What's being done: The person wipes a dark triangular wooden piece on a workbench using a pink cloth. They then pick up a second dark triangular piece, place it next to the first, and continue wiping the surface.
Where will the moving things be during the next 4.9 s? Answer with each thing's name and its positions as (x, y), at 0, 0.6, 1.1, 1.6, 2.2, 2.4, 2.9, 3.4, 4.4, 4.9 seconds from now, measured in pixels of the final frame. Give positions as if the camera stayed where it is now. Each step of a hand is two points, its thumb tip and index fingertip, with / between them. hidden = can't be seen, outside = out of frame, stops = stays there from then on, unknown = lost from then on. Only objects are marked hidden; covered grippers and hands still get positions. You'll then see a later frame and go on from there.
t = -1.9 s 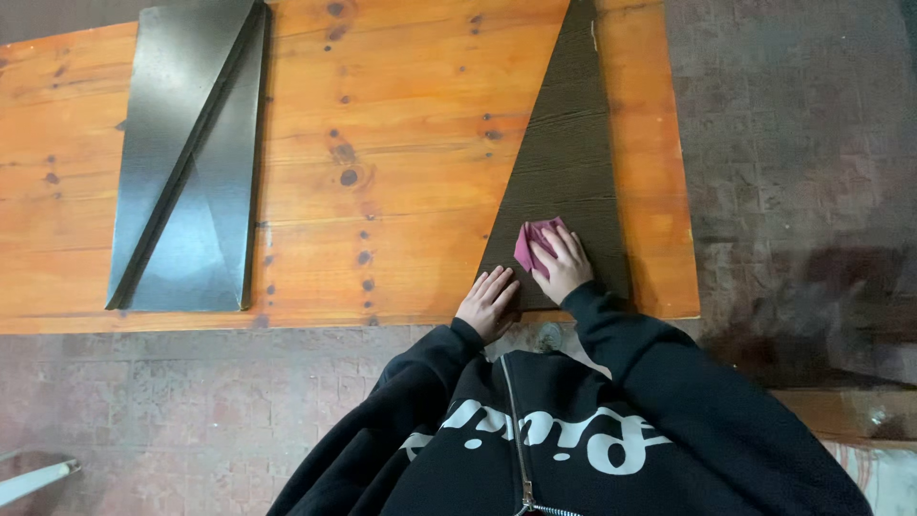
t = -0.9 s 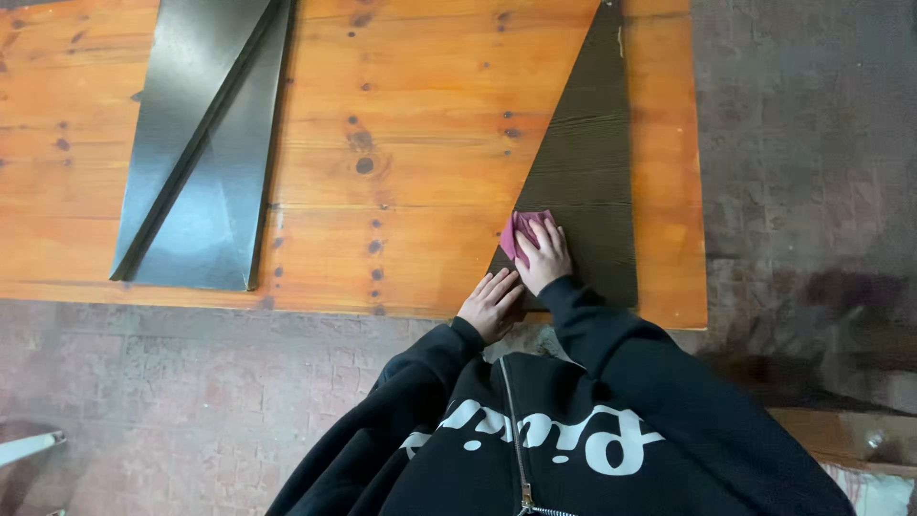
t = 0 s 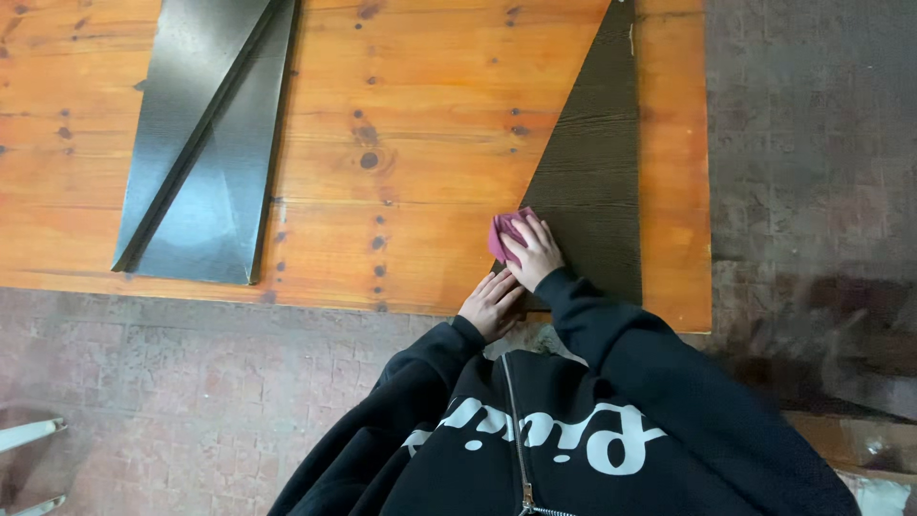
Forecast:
pink cloth: (512, 234) (524, 226) (531, 235) (538, 237) (553, 232) (567, 233) (570, 234) (578, 221) (591, 224) (606, 216)
left hand: (518, 319)/(527, 286) (531, 306)/(524, 280) (532, 298)/(525, 273) (540, 297)/(532, 266) (551, 285)/(542, 255) (557, 283)/(547, 254) (563, 272)/(551, 250) (559, 272)/(550, 249) (566, 268)/(558, 239) (577, 253)/(565, 230)
right hand: (507, 257)/(499, 232) (517, 250)/(511, 224) (526, 260)/(520, 235) (534, 260)/(529, 237) (546, 253)/(541, 228) (560, 258)/(556, 233) (565, 258)/(560, 233) (569, 241)/(568, 215) (581, 246)/(582, 219) (596, 240)/(595, 213)

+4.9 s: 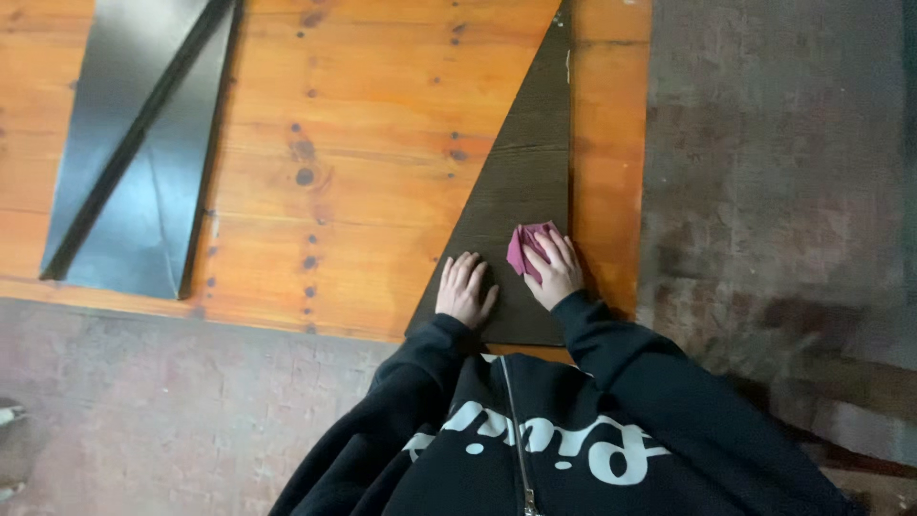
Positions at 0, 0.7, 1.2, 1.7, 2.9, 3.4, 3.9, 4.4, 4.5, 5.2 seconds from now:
pink cloth: (532, 248) (536, 236) (533, 238) (522, 244) (513, 239) (526, 239) (529, 250) (524, 239) (523, 244) (508, 233)
right hand: (523, 271)/(520, 245) (524, 258)/(525, 232) (524, 259)/(523, 233) (514, 263)/(513, 238) (504, 260)/(505, 235) (515, 258)/(515, 233) (520, 270)/(519, 245) (515, 258)/(517, 234) (515, 264)/(515, 239) (500, 254)/(500, 227)

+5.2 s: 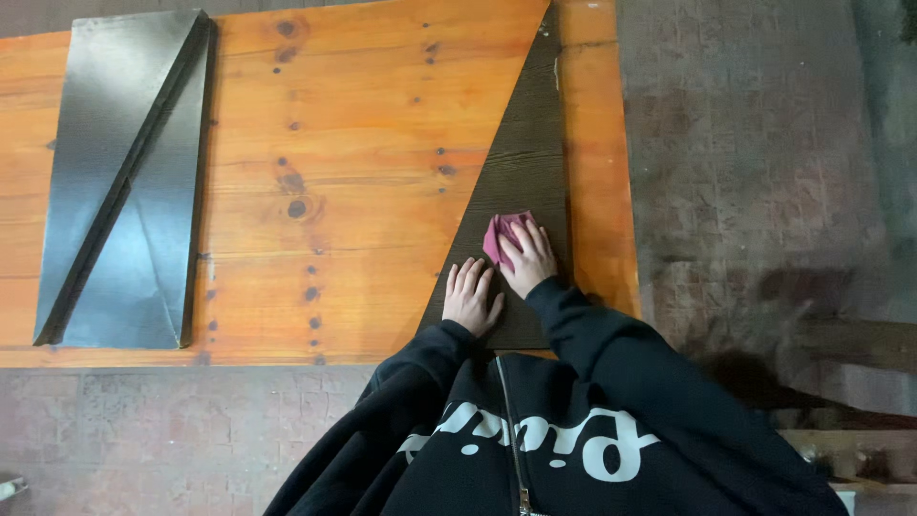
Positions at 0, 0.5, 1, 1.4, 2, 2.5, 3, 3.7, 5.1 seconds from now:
pink cloth: (507, 238) (506, 236) (503, 242) (496, 235) (502, 233) (488, 242) (476, 239) (468, 241) (483, 224)
left hand: (504, 293)/(493, 268) (503, 294)/(491, 269) (503, 295)/(491, 271) (501, 295)/(491, 270) (492, 296)/(483, 275) stops
right hand: (502, 259)/(499, 233) (500, 260)/(495, 234) (498, 266)/(491, 239) (491, 258)/(487, 232) (494, 257)/(490, 230) (484, 263)/(475, 237) (474, 261)/(465, 236) (467, 260)/(457, 238) (479, 244)/(475, 219)

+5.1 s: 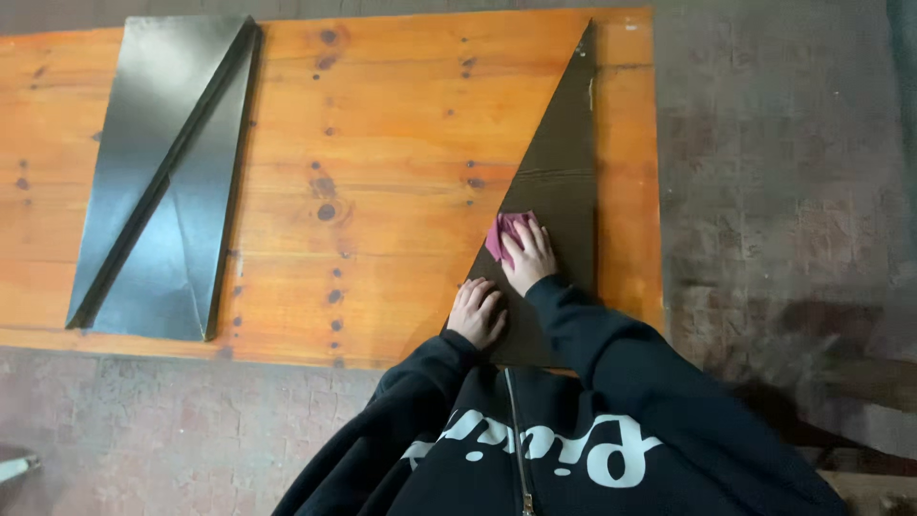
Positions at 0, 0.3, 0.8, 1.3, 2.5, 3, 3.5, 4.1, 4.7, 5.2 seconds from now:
pink cloth: (509, 236) (515, 246) (517, 232) (523, 231) (509, 234) (521, 225) (524, 235) (524, 232) (534, 228) (533, 229)
left hand: (507, 310)/(501, 292) (514, 304)/(507, 287) (519, 297)/(512, 280) (520, 294)/(514, 273) (519, 293)/(513, 272) (519, 293)/(513, 272) (520, 294)/(513, 272) (521, 290)/(516, 270) (533, 284)/(528, 265) (533, 283)/(529, 265)
right hand: (503, 256)/(501, 232) (511, 268)/(505, 243) (511, 254)/(508, 228) (517, 255)/(511, 230) (503, 257)/(498, 233) (513, 243)/(512, 222) (520, 256)/(514, 235) (520, 255)/(515, 234) (530, 247)/(524, 226) (529, 249)/(523, 227)

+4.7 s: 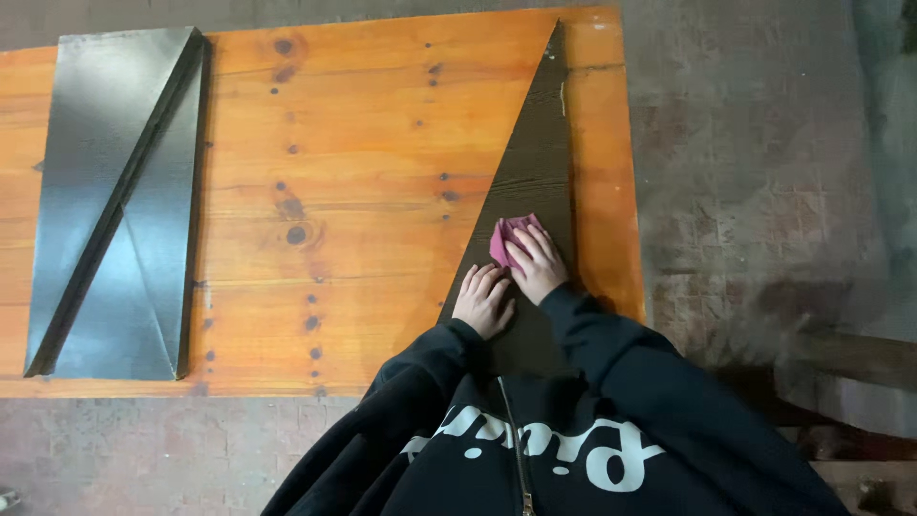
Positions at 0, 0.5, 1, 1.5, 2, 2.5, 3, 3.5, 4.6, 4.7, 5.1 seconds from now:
pink cloth: (513, 241) (512, 242) (519, 234) (523, 237) (524, 245) (520, 246) (534, 238) (534, 250) (529, 233) (532, 237) (538, 219)
right hand: (510, 260)/(503, 240) (509, 262)/(502, 242) (515, 255)/(510, 233) (520, 260)/(512, 238) (523, 268)/(514, 245) (516, 267)/(511, 246) (524, 259)/(522, 236) (529, 272)/(523, 250) (524, 249)/(520, 229) (528, 257)/(522, 236) (531, 240)/(527, 219)

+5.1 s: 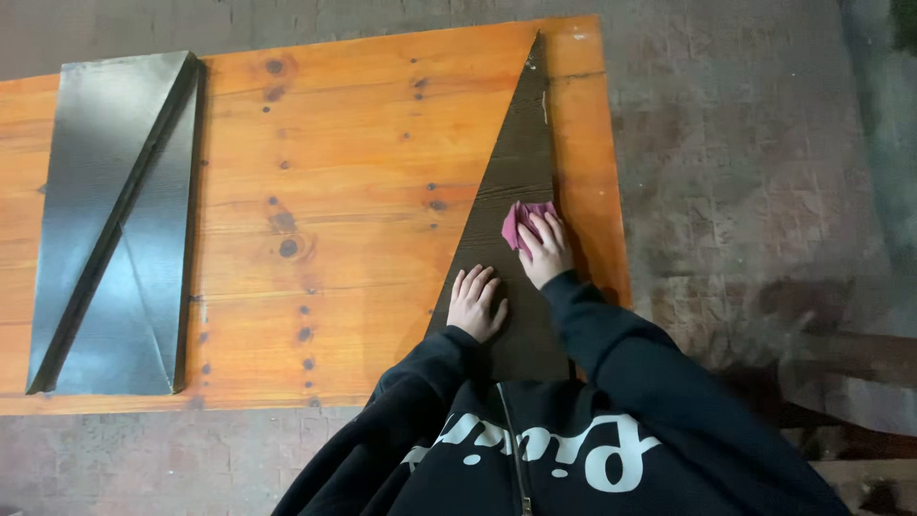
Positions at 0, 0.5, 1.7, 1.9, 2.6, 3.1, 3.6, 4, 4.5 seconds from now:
pink cloth: (526, 225) (520, 237) (502, 226) (501, 234) (488, 233) (475, 227) (473, 224) (471, 235) (462, 242)
right hand: (520, 245)/(515, 225) (518, 259)/(510, 237) (499, 245)/(493, 223) (500, 257)/(491, 234) (488, 256)/(478, 235) (475, 250)/(465, 228) (472, 246)/(460, 225) (476, 261)/(460, 240) (467, 269)/(452, 249)

